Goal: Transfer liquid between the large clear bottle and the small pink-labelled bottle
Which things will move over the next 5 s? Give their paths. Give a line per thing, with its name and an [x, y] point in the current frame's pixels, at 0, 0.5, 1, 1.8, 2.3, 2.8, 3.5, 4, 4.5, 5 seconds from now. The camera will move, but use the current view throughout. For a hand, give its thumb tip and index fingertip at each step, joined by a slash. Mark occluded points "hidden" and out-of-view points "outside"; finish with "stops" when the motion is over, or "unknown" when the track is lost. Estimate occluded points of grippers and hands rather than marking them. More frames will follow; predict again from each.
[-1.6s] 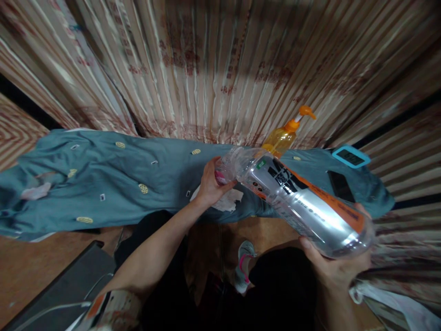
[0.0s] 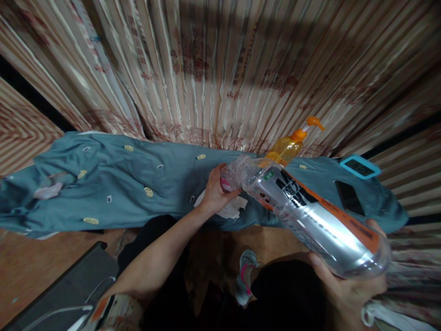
right hand: [296, 250]/[371, 226] [296, 250]/[372, 226] [296, 249]/[372, 227] [297, 248]/[371, 224] [297, 246]/[369, 223] [296, 245]/[369, 222] [297, 246]/[368, 222] [298, 247]/[368, 224] stops

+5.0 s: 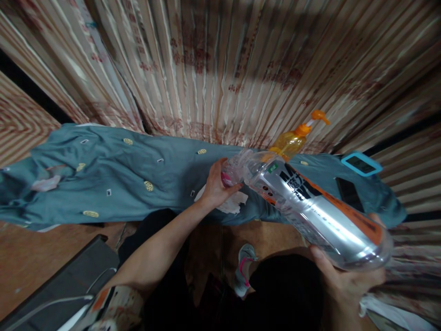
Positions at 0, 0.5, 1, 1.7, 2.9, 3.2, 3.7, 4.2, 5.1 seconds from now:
right hand: [297, 244]/[366, 221] [300, 243]/[375, 221] [302, 243]/[376, 223] [298, 244]/[376, 223] [299, 244]/[374, 221] [298, 244]/[376, 223] [298, 245]/[370, 222] [299, 243]/[367, 223] [301, 244]/[373, 222]

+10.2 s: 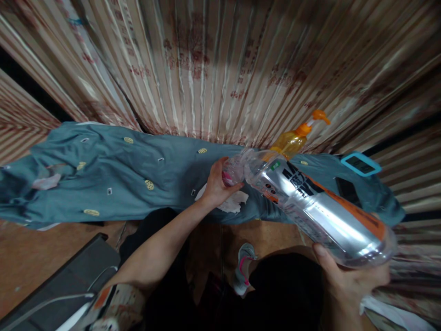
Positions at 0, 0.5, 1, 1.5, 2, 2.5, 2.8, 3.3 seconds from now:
large clear bottle with silver and orange label: [320, 209] [320, 208] [319, 209] [318, 209] [316, 208] [314, 208] [311, 210] [312, 216]
right hand: [302, 241]/[368, 220] [301, 242]/[369, 221] [302, 240]/[365, 219] [302, 240]/[372, 218] [305, 238]/[367, 218] [303, 235]/[357, 213] [302, 239]/[354, 220] [300, 242]/[347, 225]

